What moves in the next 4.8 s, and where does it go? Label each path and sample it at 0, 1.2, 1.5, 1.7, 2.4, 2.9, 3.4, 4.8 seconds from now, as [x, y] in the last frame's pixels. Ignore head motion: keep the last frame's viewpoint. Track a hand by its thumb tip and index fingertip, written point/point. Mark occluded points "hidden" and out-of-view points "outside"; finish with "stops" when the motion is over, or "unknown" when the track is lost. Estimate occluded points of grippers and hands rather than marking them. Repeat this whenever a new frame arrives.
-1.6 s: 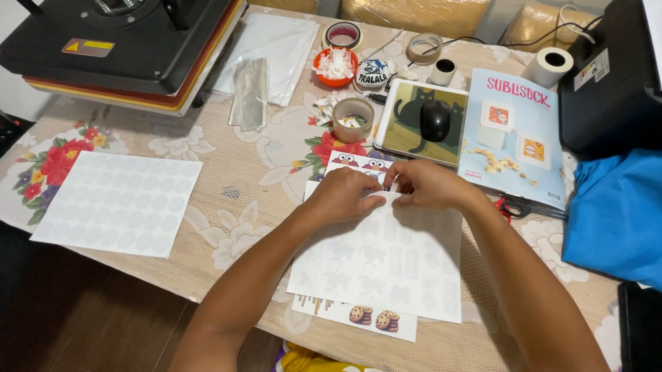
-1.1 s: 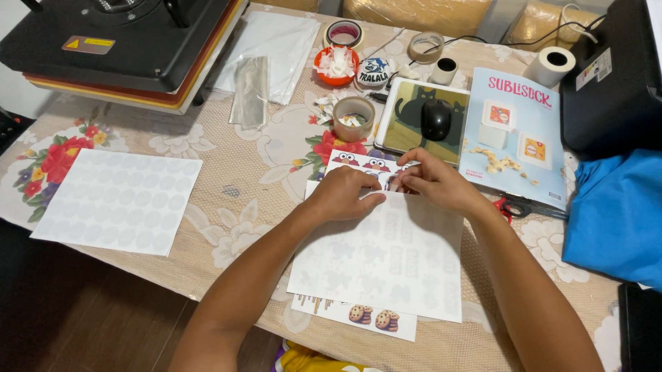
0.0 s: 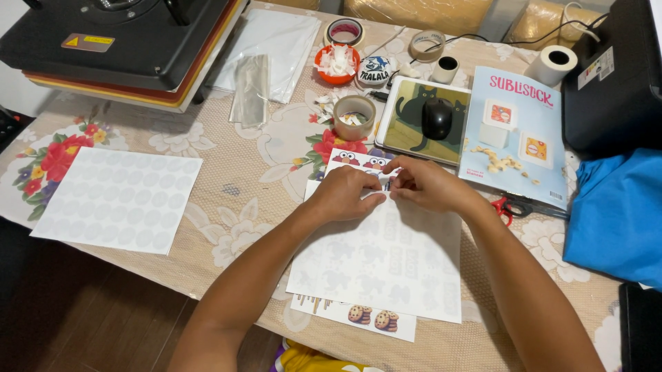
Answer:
left hand: [380, 197]/[382, 191] [351, 196]/[353, 189] [350, 191]/[349, 189] [346, 194]/[346, 191] [334, 172]/[329, 170] [355, 121]/[357, 115] [358, 123]/[359, 118] [404, 179]/[401, 179]
right hand: [396, 196]/[384, 178] [396, 202]/[386, 184] [400, 201]/[391, 184] [411, 206]/[403, 188] [417, 207]/[411, 191] [407, 197]/[410, 188] [407, 195]/[410, 185] [410, 178]/[408, 174]

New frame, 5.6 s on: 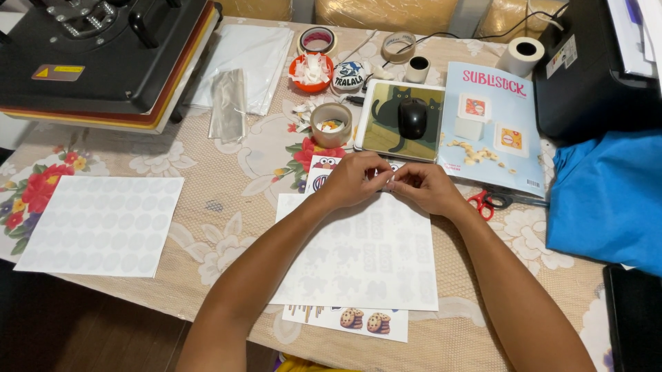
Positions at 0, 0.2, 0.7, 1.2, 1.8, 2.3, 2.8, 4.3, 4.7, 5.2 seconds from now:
left hand: [390, 176]/[393, 176] [388, 177]/[391, 179] [385, 176]/[392, 174] [388, 180]/[393, 174] [381, 176]/[388, 167] [379, 171]/[386, 167] [387, 172]/[391, 169] [392, 168]/[397, 177] [392, 172]/[392, 178] [295, 102]/[301, 107]
right hand: [389, 188]/[390, 184] [390, 187]/[390, 182] [390, 184]/[390, 180] [391, 182]/[391, 178] [398, 181]/[399, 168] [401, 184]/[401, 168] [397, 178]/[399, 169] [402, 175]/[400, 170] [401, 177]/[397, 174] [402, 177]/[398, 175]

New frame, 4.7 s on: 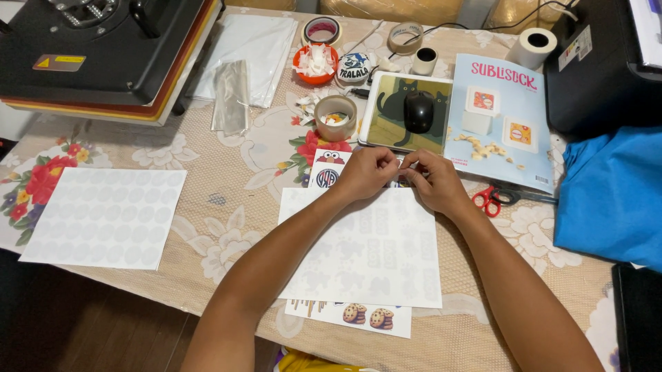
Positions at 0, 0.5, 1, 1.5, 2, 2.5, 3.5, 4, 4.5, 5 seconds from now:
small piece of double-sided tape: [399, 172] [394, 175] [394, 172] [397, 173] [398, 172] [403, 173] [410, 183] [413, 187] hidden hidden
left hand: [397, 165]/[397, 171] [299, 93]/[305, 98] [371, 143]/[381, 132] [387, 169]/[392, 161] [393, 167]/[395, 162] [394, 176]/[393, 168] [406, 189]/[409, 182] stops
right hand: [406, 170]/[402, 167] [407, 170]/[403, 168] [405, 168]/[404, 165] [406, 167]/[406, 165] [407, 166]/[410, 165] [412, 175]/[407, 164] [417, 189]/[414, 148] stops

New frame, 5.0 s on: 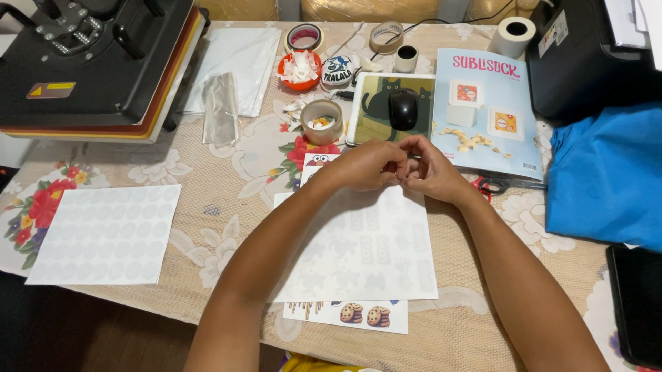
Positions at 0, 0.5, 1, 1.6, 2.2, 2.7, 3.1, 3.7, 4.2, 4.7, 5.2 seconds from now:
white sheet with faint sticker shapes: [352, 241] [352, 241] [353, 239] [353, 239] [351, 239] [354, 239] [354, 235] [350, 213] [367, 174] [395, 148] [404, 151]
left hand: [395, 183]/[397, 179] [397, 184]/[398, 179] [397, 180]/[398, 177] [395, 180]/[392, 176] [394, 180]/[393, 188] [399, 188]/[392, 189] [399, 180]/[397, 180] [374, 147]/[373, 149] [296, 160]/[298, 153] [299, 166]/[322, 134] [330, 220]/[342, 156]
right hand: [403, 186]/[398, 144] [404, 186]/[399, 145] [399, 189]/[399, 141] [398, 191]/[404, 136] [396, 191]/[404, 138] [399, 182]/[405, 136] [402, 173]/[407, 136] [401, 176]/[398, 164] [435, 129]/[432, 121] [474, 117]/[470, 110] [475, 121]/[474, 115]

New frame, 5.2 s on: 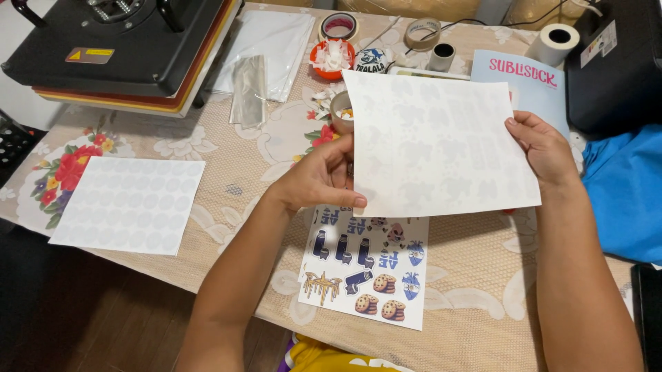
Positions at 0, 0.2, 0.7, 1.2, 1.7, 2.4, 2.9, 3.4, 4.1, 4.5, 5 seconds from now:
white sheet with faint sticker shapes: [440, 145] [441, 148] [429, 156] [423, 241] [399, 257] [389, 251] [387, 255] stops
left hand: [363, 205]/[379, 143] [364, 210]/[382, 165] [355, 223]/[376, 148] [295, 203]/[372, 250] [374, 182]/[373, 164] [355, 182]/[356, 166] [351, 183]/[352, 169] [337, 135]/[336, 131] [357, 118]/[364, 115] [357, 101]/[362, 98] [355, 97]/[353, 96]
right hand: [510, 123]/[509, 117] [514, 122]/[514, 114] [505, 141]/[501, 107] [467, 174]/[445, 152] [411, 190]/[400, 168] [408, 187]/[408, 162] [398, 192]/[404, 172] [401, 191]/[405, 174] stops

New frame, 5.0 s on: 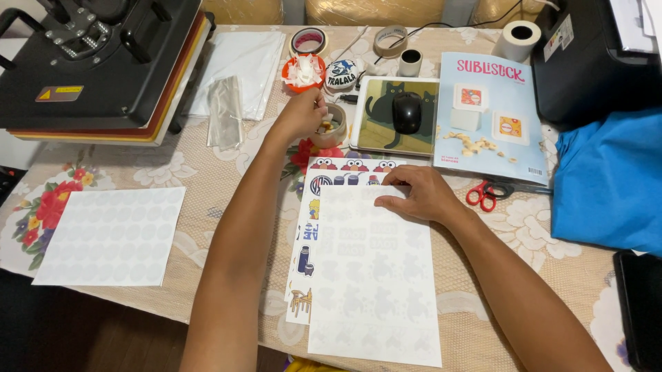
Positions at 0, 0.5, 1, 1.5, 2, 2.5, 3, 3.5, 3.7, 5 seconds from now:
small piece of double-sided tape: hidden [343, 132] [381, 175] stops
left hand: [327, 111]/[324, 111] [347, 122]/[347, 120] [376, 174]/[378, 174] [379, 174]/[382, 178] [376, 173]/[381, 176] [376, 177]/[383, 179] [377, 175]/[383, 177] stops
right hand: [381, 201]/[383, 185] [382, 197]/[383, 184] [388, 178]/[389, 169] [386, 177]/[379, 172] stops

